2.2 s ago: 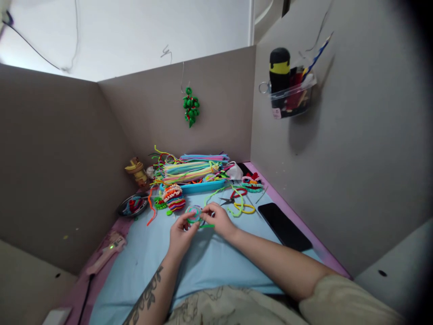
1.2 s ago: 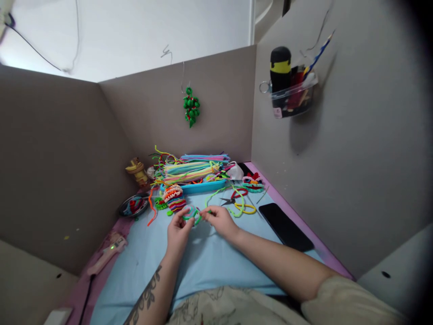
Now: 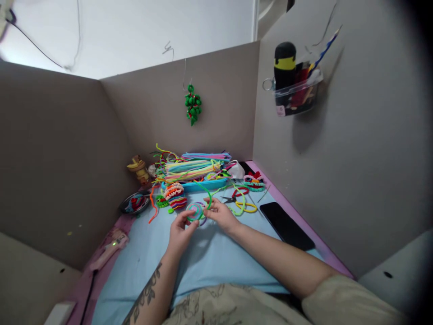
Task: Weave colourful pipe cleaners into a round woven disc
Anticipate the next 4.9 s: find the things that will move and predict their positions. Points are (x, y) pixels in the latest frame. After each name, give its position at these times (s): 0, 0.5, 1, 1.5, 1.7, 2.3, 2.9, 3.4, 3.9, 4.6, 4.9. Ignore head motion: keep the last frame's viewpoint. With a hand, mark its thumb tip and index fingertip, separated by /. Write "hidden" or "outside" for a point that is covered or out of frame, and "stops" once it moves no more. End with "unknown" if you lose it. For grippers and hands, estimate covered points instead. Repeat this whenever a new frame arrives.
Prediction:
left hand: (197, 222)/(194, 212) (200, 223)/(194, 209) (197, 217)/(187, 203) (193, 216)/(187, 202) (195, 218)/(189, 202) (191, 213)/(184, 206) (196, 217)/(189, 206) (195, 217)/(185, 203) (202, 222)/(197, 212) (200, 220)/(195, 214) (202, 225)/(199, 215)
right hand: (203, 211)/(202, 211) (205, 208)/(201, 207) (204, 209)/(204, 208) (205, 208)/(206, 208) (204, 210)/(205, 208) (208, 204)/(207, 206) (205, 211)/(205, 212) (207, 210)/(207, 211) (203, 212)/(206, 215) (213, 207)/(204, 199) (214, 204)/(207, 202)

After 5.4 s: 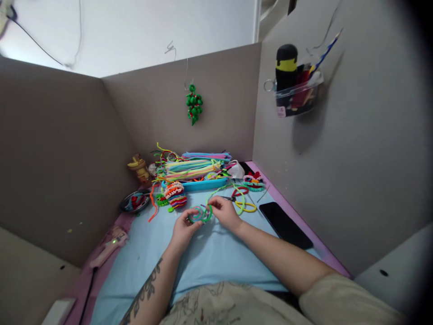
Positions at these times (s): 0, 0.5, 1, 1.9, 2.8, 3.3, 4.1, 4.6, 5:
woven pipe cleaner disc: (201, 215) (201, 214) (198, 212) (185, 208) (199, 212) stops
left hand: (202, 222)/(198, 213) (204, 225)/(204, 218) (200, 220)/(197, 212) (187, 212)/(180, 206) (200, 220)/(195, 210) stops
right hand: (209, 207)/(209, 206) (206, 208)/(211, 207) (204, 217)/(203, 211) (201, 239)/(201, 232) (204, 212)/(204, 209) (202, 213)/(203, 209) (202, 211)/(203, 212) (204, 210)/(204, 210) (203, 213)/(204, 213)

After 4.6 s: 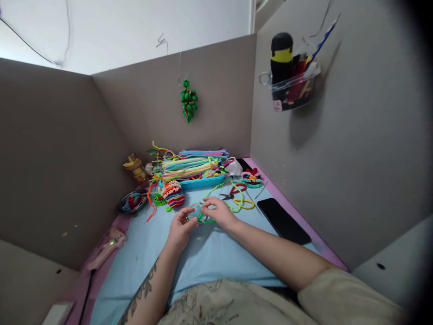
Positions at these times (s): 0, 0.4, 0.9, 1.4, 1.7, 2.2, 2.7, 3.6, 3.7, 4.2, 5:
woven pipe cleaner disc: (197, 213) (197, 214) (196, 212) (188, 212) (188, 209) (195, 213) (195, 215) (200, 219) stops
left hand: (198, 220)/(194, 211) (197, 220)/(193, 211) (194, 217)/(190, 208) (192, 214)/(185, 211) (188, 212)/(182, 208) (197, 219)/(190, 214) (196, 219)/(190, 213) (199, 224)/(194, 218) stops
right hand: (201, 209)/(201, 208) (200, 212)/(202, 212) (201, 208)/(200, 204) (210, 199)/(209, 202) (212, 197)/(210, 190) (199, 214)/(200, 211) (201, 214)/(199, 209) (205, 205)/(204, 206) (208, 206)/(203, 206) (205, 203)/(206, 199) (203, 211)/(208, 216)

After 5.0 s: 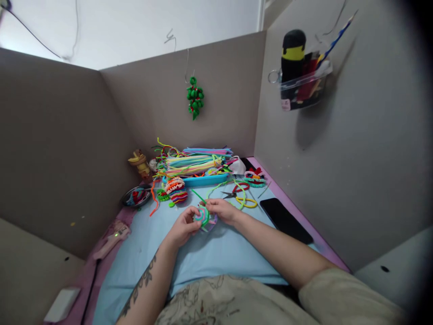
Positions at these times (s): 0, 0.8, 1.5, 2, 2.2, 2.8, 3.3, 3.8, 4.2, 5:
woven pipe cleaner disc: (204, 216) (201, 201) (198, 202) (203, 200) (203, 202) (195, 203) (200, 202) (197, 204) (196, 203) (195, 207)
left hand: (203, 223)/(199, 215) (197, 210)/(197, 212) (203, 215)/(200, 215) (196, 211)/(185, 196) (198, 212)/(189, 196) (190, 209)/(187, 197) (193, 208)/(189, 199) (195, 210)/(190, 198) (193, 209)/(188, 197) (192, 208)/(186, 195)
right hand: (206, 207)/(211, 212) (210, 198)/(211, 199) (207, 202)/(203, 200) (211, 197)/(210, 199) (210, 198)/(210, 202) (203, 205)/(203, 202) (207, 201)/(209, 204) (208, 202)/(210, 201) stops

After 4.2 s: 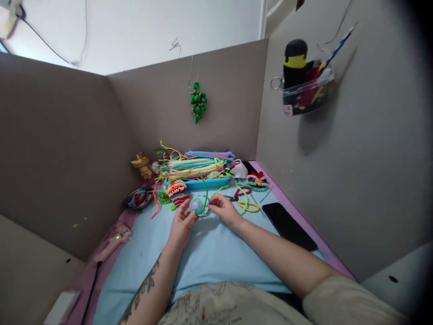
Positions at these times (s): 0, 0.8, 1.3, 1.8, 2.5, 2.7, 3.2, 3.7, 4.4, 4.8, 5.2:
woven pipe cleaner disc: (198, 207) (197, 210) (197, 210) (199, 210) (197, 208) (196, 208) (197, 209) (197, 209) (202, 220) stops
left hand: (195, 212)/(190, 200) (194, 211)/(189, 198) (196, 212)/(191, 199) (199, 213)/(194, 201) (196, 212)/(190, 199) (195, 212)/(189, 199) (195, 212)/(191, 200) (196, 212)/(193, 202) (201, 216)/(204, 218) (196, 213)/(201, 219) (203, 217)/(206, 217)
right hand: (209, 207)/(212, 203) (209, 207)/(210, 202) (207, 211)/(206, 207) (206, 213)/(208, 212) (205, 211)/(207, 203) (205, 212)/(206, 204) (205, 210)/(206, 207) (207, 207)/(206, 208) (205, 213)/(206, 214) stops

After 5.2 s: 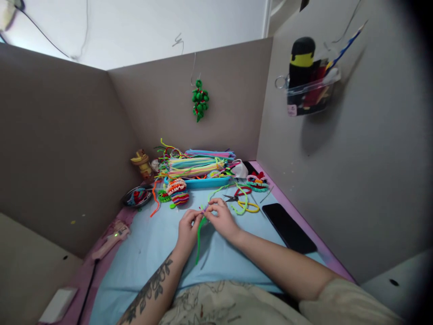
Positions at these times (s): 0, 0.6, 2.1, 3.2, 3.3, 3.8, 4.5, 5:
left hand: (203, 216)/(206, 216) (201, 215)/(204, 218) (199, 212)/(199, 214) (200, 213)/(202, 214) (199, 213)/(201, 213) (203, 215)/(204, 216) (194, 209)/(200, 208) (192, 210)/(190, 214)
right hand: (206, 212)/(206, 215) (205, 213)/(205, 216) (208, 206)/(207, 208) (205, 214)/(206, 216) (205, 215)/(205, 216) (206, 213)/(203, 210) (208, 207)/(209, 208) (211, 203)/(209, 200)

